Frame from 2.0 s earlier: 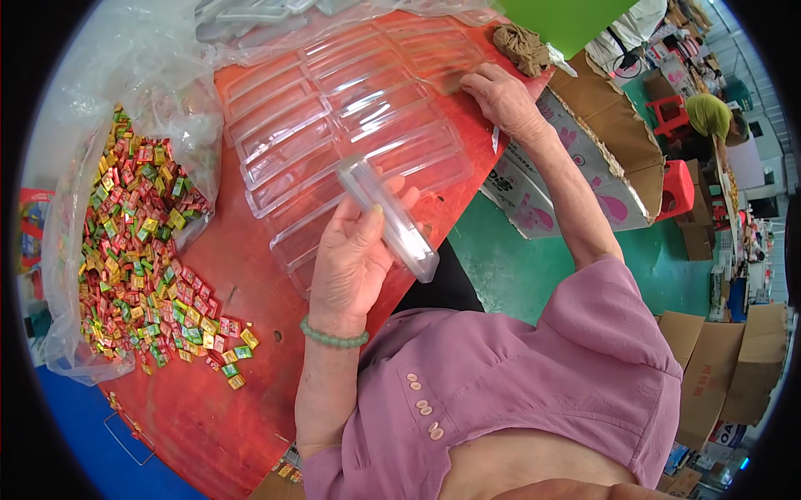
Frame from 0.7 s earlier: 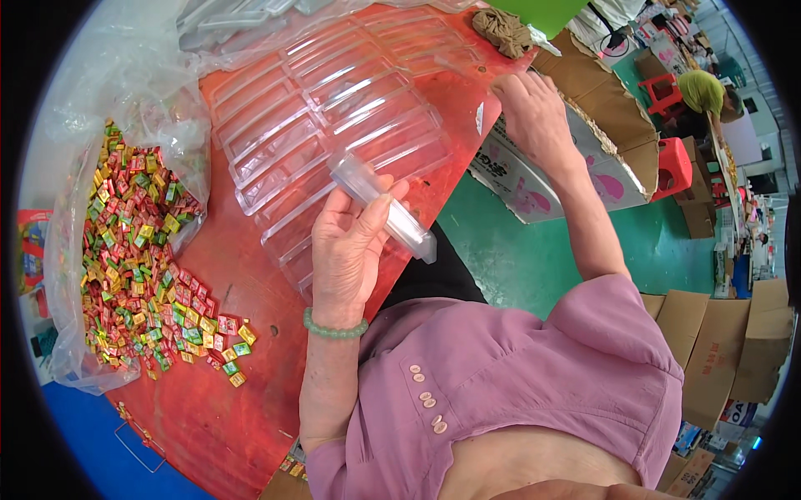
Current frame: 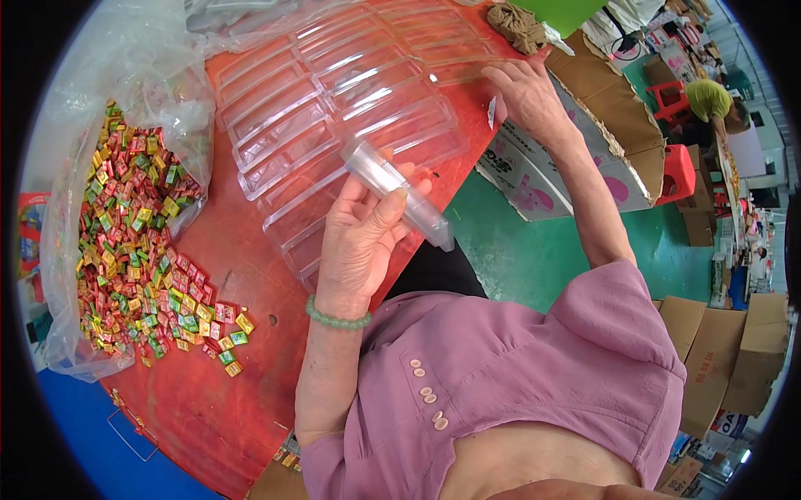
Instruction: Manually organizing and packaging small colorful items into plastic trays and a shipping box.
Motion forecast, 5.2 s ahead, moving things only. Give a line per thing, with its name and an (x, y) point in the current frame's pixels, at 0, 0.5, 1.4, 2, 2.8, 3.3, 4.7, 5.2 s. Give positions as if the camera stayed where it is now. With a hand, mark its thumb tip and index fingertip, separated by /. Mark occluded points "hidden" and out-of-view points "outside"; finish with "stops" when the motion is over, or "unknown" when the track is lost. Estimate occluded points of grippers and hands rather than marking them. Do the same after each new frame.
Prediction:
stack of clear plastic trays: (397, 194) (392, 191) (393, 195) (411, 196) (319, 341) (251, 432) (245, 443) (242, 441)
clear plastic tray: hidden hidden hidden hidden hidden (195, 411) (180, 392) (180, 392)
left hand: (396, 192)/(389, 153) (396, 197)/(387, 151) (385, 187)/(386, 158) (421, 186)/(416, 169) (337, 356)/(307, 320) (246, 440)/(227, 425) (241, 452)/(226, 436) (236, 447)/(223, 427)
right hand: (499, 92)/(487, 71) (424, 239)/(429, 230) (532, 107)/(518, 95) (525, 98)/(509, 78) (361, 345)/(354, 346) (212, 391)/(208, 390) (210, 401)/(211, 402) (243, 442)/(235, 426)

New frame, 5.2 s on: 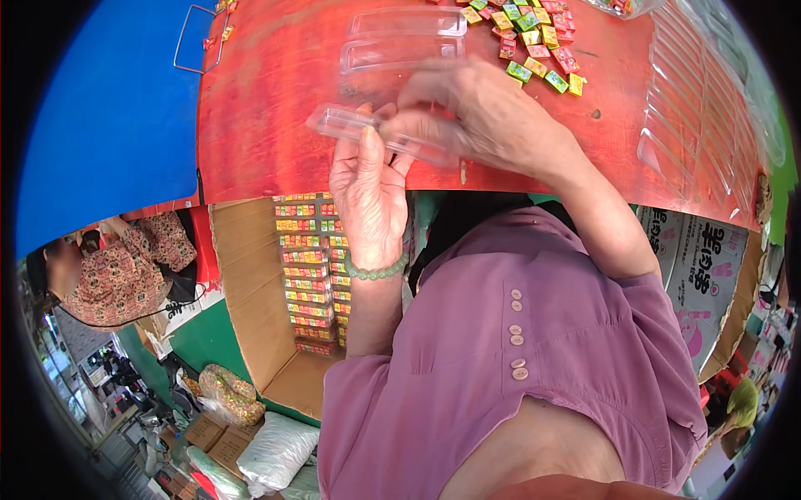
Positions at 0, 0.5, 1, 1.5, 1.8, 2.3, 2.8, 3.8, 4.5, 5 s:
stack of clear plastic trays: (382, 135) (384, 143) (376, 163) (372, 151) (374, 163) (371, 184) (373, 182) (371, 222) (360, 215) hidden
clear plastic tray: hidden hidden (393, 83) (393, 117) stops
clear plastic tray: hidden hidden hidden hidden hidden (401, 139) (381, 159) stops
clear plastic tray: hidden hidden hidden hidden hidden hidden hidden (390, 173) (390, 149) (390, 149)
left hand: (362, 132)/(366, 104) (365, 147)/(364, 111) (353, 162)/(359, 130) (357, 157)/(362, 124) (363, 168)/(358, 133) (358, 185)/(356, 151) (375, 192)/(360, 151) (343, 221)/(335, 187) (335, 210)/(317, 177) (325, 175)/(318, 149)
right hand: (399, 134)/(411, 114) (406, 157)/(409, 158) (427, 102)/(426, 94) (402, 191)/(408, 180) (405, 177)/(409, 177) (432, 141)/(427, 130) (404, 217)/(405, 214) (424, 179)/(420, 175) (395, 204)/(379, 193) (449, 166)/(437, 155)

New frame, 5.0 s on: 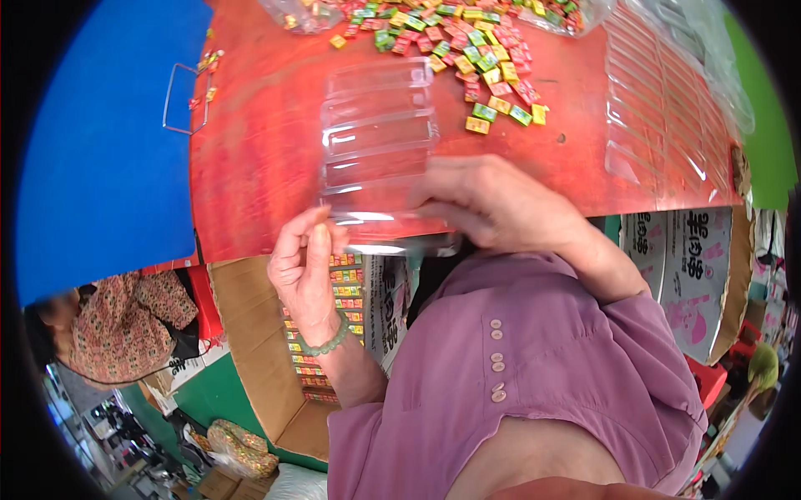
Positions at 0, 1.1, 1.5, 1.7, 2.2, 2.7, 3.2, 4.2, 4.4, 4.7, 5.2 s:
clear plastic tray: (390, 232) (469, 160) (474, 166) (488, 177) stops
clear plastic tray: (379, 76) (347, 73) (339, 65) (338, 71) stops
clear plastic tray: (378, 104) (348, 101) (340, 94) stops
clear plastic tray: (379, 134) (349, 128) (342, 127) stops
clear plastic tray: (379, 165) (350, 161) (342, 162) stops
clear plastic tray: (379, 200) (353, 198) (343, 196) (347, 191) stops
row of colorful wrapped candies: hidden hidden hidden hidden (503, 114) (508, 118) (513, 129) stops
left hand: (323, 231)/(314, 206) (387, 138)/(355, 83) (375, 125)/(346, 74) (375, 127)/(347, 77) (458, 134)/(461, 110) (490, 137)/(483, 115) (494, 138)/(494, 114) (504, 131)/(502, 119) (497, 132)/(492, 116) (499, 128)/(496, 110) (498, 130)/(500, 107)
right hand: (433, 212)/(421, 204) (513, 150)/(504, 143) (514, 148)/(506, 142) (513, 149)/(504, 141) (545, 133)/(541, 106) (533, 136)/(526, 107) (539, 146)/(527, 118) (538, 137)/(536, 118) (539, 139)/(536, 121) (539, 136)/(524, 112) (531, 146)/(529, 118)

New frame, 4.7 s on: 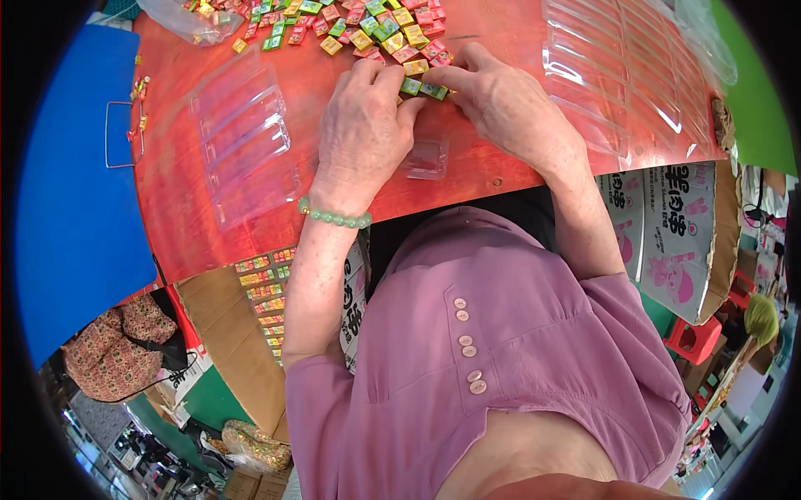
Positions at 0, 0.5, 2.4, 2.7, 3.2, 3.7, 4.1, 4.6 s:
row of colorful wrapped candies: (423, 86) (424, 93) (425, 79) (427, 86) (429, 91) (437, 92) stops
right hand: (460, 98)/(436, 75) (450, 111)/(442, 80) (452, 80)/(444, 54) (451, 95)/(443, 73) (456, 95)/(445, 73) (465, 102)/(452, 67) (465, 105)/(458, 74) (466, 110)/(467, 85)

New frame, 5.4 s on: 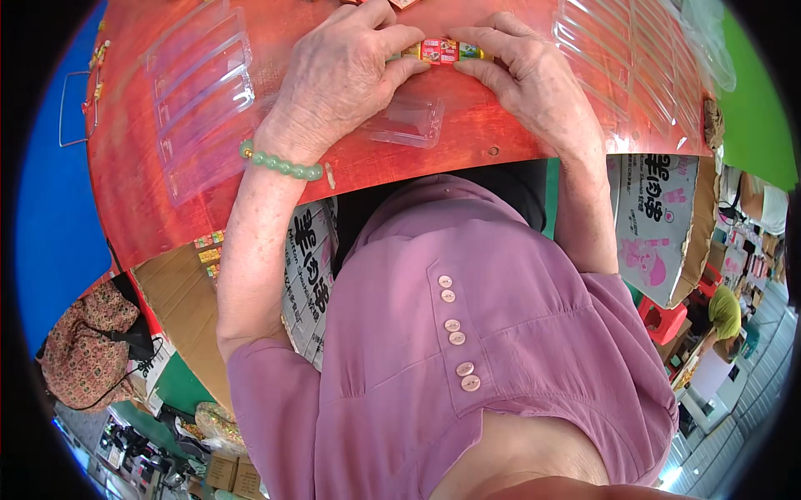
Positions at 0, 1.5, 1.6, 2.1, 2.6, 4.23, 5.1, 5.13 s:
clear plastic tray: (390, 120) (390, 120) (390, 120) (390, 120) (390, 120) (378, 99) (387, 96) (386, 96)
row of colorful wrapped candies: (436, 51) (430, 48) (429, 46) (387, 92) (364, 110) (378, 98) stops
left hand: (423, 58)/(417, 38) (420, 54)/(412, 35) (419, 53)/(412, 34) (365, 104)/(367, 72) (345, 121)/(345, 93) (357, 121)/(352, 78) (353, 116)/(356, 67) (353, 116)/(356, 67)
right hand: (469, 68)/(464, 35) (462, 59)/(468, 40) (463, 58)/(471, 39) (423, 101)/(426, 77) (393, 125)/(405, 97) (529, 135)/(523, 105) (456, 123)/(450, 87) (454, 122)/(448, 86)

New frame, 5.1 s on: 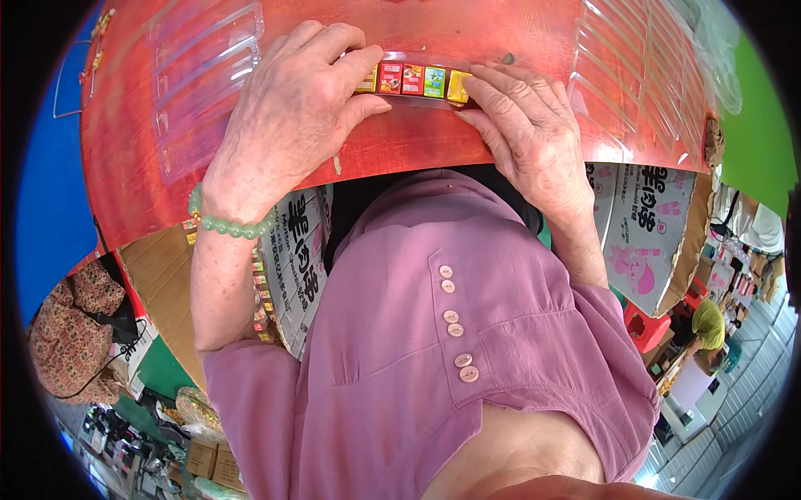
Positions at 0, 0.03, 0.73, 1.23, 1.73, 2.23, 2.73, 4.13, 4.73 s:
clear plastic tray: (407, 82) (406, 82) (390, 83) (405, 82) (117, 145) (112, 161) stops
row of colorful wrapped candies: (404, 79) (403, 78) (389, 79) (408, 81) (118, 145) (112, 161) stops
bunch of yellow and red wrapped candies: hidden hidden hidden hidden hidden outside (414, 38) (454, 76) (444, 74)
left hand: (366, 101)/(375, 50) (365, 100)/(375, 50) (361, 101)/(370, 38) (372, 94)/(391, 53) (123, 158)/(108, 147) (265, 86)/(252, 32) (379, 61)/(399, 13) (416, 99)/(416, 67) (421, 91)/(432, 56)
right hand: (470, 118)/(469, 81) (468, 117)/(467, 80) (449, 115)/(439, 76) (460, 111)/(452, 67) (432, 113)/(423, 70) (452, 3)/outside (459, 66)/(425, 24) (476, 96)/(475, 54) (462, 89)/(457, 58)

